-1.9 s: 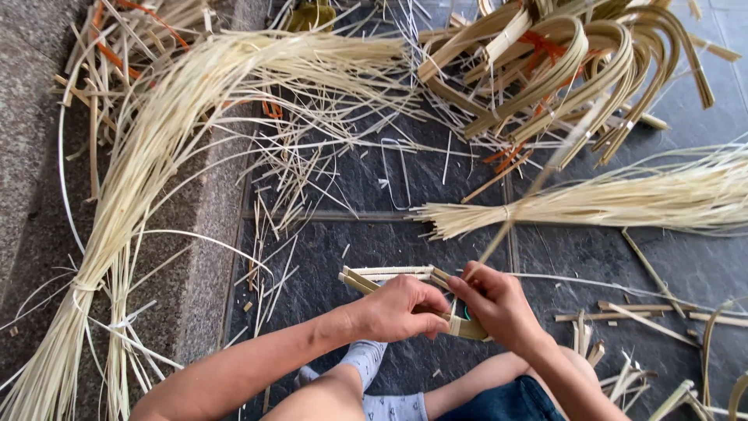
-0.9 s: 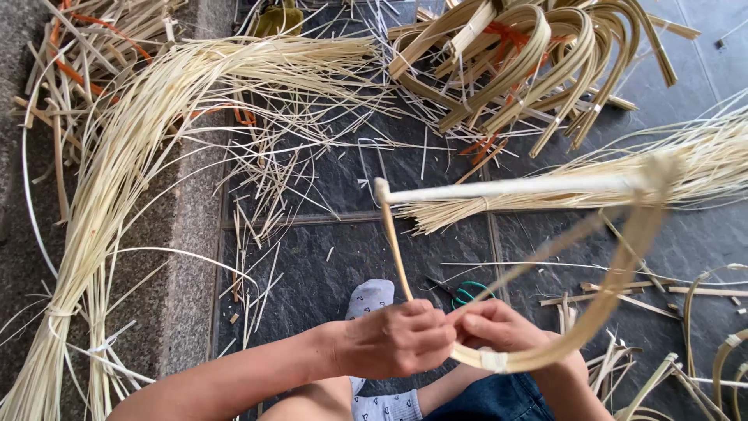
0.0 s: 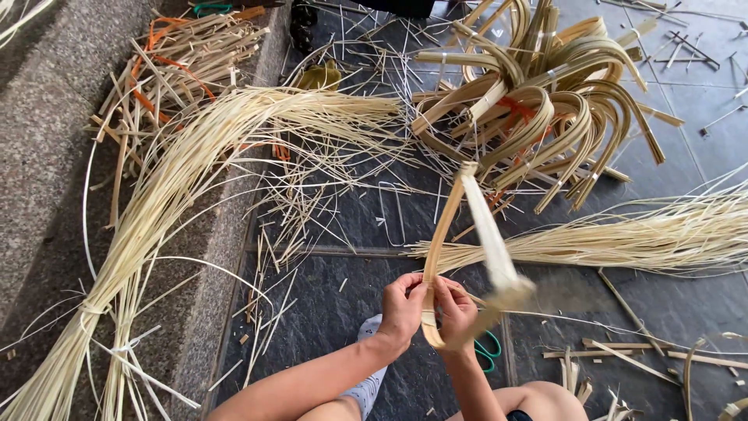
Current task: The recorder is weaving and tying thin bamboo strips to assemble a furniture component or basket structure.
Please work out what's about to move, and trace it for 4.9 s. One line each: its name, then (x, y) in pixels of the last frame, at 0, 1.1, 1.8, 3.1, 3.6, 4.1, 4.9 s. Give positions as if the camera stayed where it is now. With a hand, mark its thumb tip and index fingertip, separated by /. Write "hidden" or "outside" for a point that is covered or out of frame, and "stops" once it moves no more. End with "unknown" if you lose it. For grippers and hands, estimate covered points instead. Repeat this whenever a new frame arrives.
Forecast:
bent bamboo frame with wrapped crossbar: (467, 257) (436, 257) (435, 256) (430, 262) (429, 260) (443, 270) (454, 286)
thin bamboo binding strip: (479, 304) (515, 282) (493, 295) (513, 306) (528, 317) (438, 273) (420, 274)
left hand: (427, 282)/(432, 279) (416, 282)/(423, 277) (415, 290)/(422, 285) (411, 291)/(419, 287) (415, 291)/(422, 289) (423, 295)/(430, 293) (418, 302)/(428, 293)
right hand: (442, 283)/(435, 280) (575, 273)/(591, 279) (455, 318)/(472, 271) (441, 329)/(445, 296) (625, 338)/(626, 332) (459, 284)/(457, 276) (438, 294)/(438, 290)

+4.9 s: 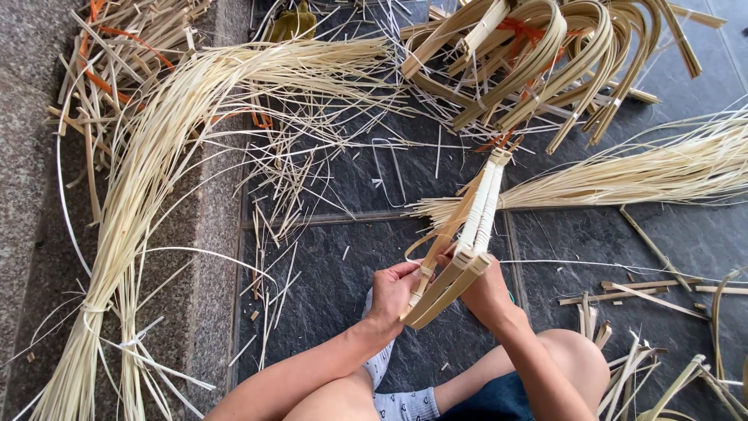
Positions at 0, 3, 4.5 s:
bent bamboo frame with wrapped crossbar: (458, 251) (434, 232) (349, 208)
thin bamboo binding strip: (421, 243) (396, 302) (428, 332)
left hand: (421, 271)/(431, 261) (386, 230)/(383, 198) (375, 256)/(382, 235)

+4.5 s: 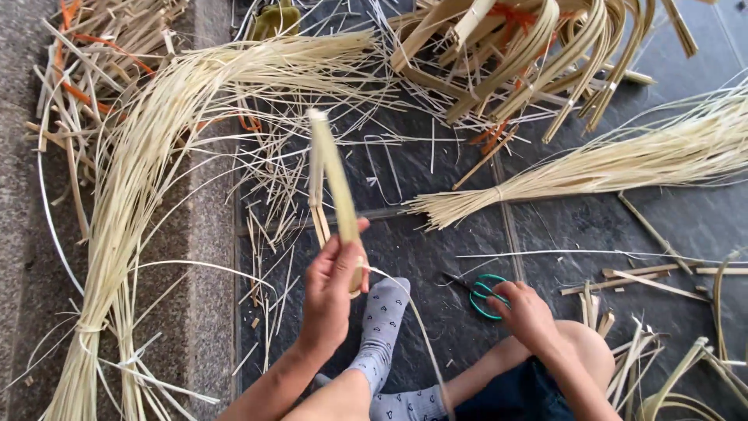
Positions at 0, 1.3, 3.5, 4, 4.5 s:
bent bamboo frame with wrapped crossbar: (334, 205) (365, 212) hidden hidden (451, 279)
thin bamboo binding strip: (421, 327) (462, 288) hidden hidden hidden
green-handled scissors: (480, 294) (427, 334) hidden hidden hidden
left hand: (363, 252)/(370, 230) (389, 268)/(389, 246) unknown
right hand: (489, 301)/(493, 294) (410, 341)/(428, 324) unknown

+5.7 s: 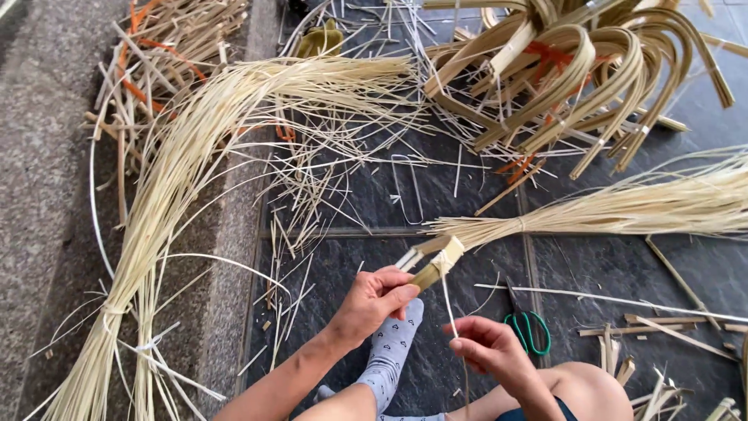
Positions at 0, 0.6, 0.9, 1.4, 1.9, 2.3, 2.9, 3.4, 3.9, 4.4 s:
bent bamboo frame with wrapped crossbar: (430, 262) (441, 287) (439, 293) (415, 288) (439, 292) (441, 286) (439, 293) (405, 299) (415, 315) (448, 291)
thin bamboo binding strip: (452, 322) (455, 344) (457, 353) (474, 376) (456, 371) (443, 360) (464, 372) (441, 221) (436, 271) (435, 333)
left hand: (412, 291)/(421, 288) (424, 315)/(432, 299) (428, 318)/(439, 304) (447, 326)/(458, 318) (437, 302)/(445, 310) (430, 291)/(434, 299) (438, 302)/(444, 307) (447, 341)/(449, 345) (446, 359)/(449, 342) (443, 298)/(447, 303)
right hand: (456, 338)/(451, 328) (455, 349)/(449, 340) (457, 355)/(450, 345) (450, 317)/(447, 302) (463, 334)/(441, 316) (444, 328)/(431, 323) (445, 344)/(447, 330) (446, 316)/(453, 316) (451, 324)/(457, 338) (463, 319)/(452, 312)

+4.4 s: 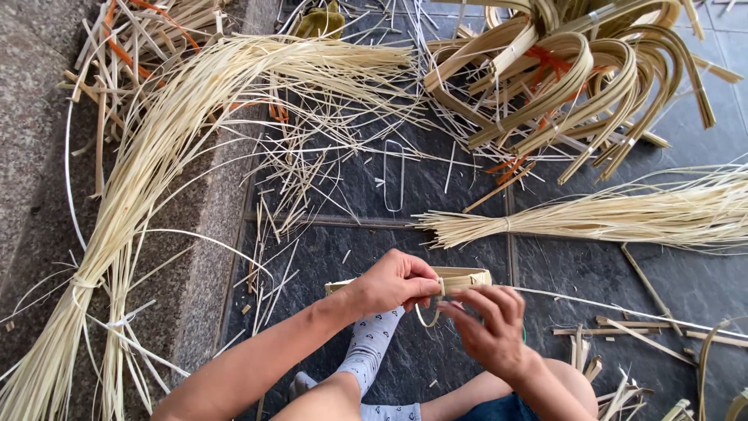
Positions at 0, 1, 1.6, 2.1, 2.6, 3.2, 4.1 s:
bent bamboo frame with wrapped crossbar: (442, 281) (408, 290) (411, 297) (434, 287) (405, 289) stops
thin bamboo binding strip: (428, 320) (498, 259) (429, 269) (449, 362) (468, 229) (437, 265) (497, 268)
left hand: (437, 287)/(440, 292) (444, 330)/(448, 333) (447, 333)/(450, 332) (450, 291)/(443, 301) (445, 325)/(444, 331) (446, 324)/(447, 328) (450, 321)/(454, 329)
right hand: (457, 308)/(447, 300) (450, 301)/(460, 306) (450, 306)/(452, 321) (447, 328)/(445, 319) (452, 300)/(459, 300) (446, 299)/(450, 318) (460, 303)/(469, 302)

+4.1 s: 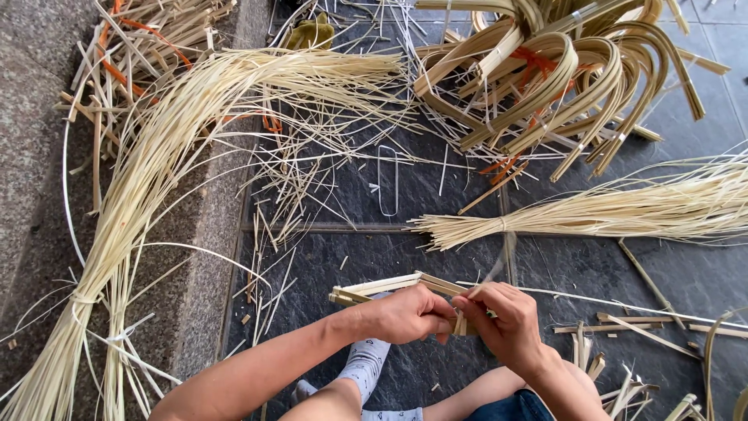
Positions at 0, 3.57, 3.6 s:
bent bamboo frame with wrapped crossbar: (409, 294) (477, 251) (478, 251)
right hand: (457, 305)/(467, 304) (487, 258)/(501, 248) (488, 260)/(503, 251)

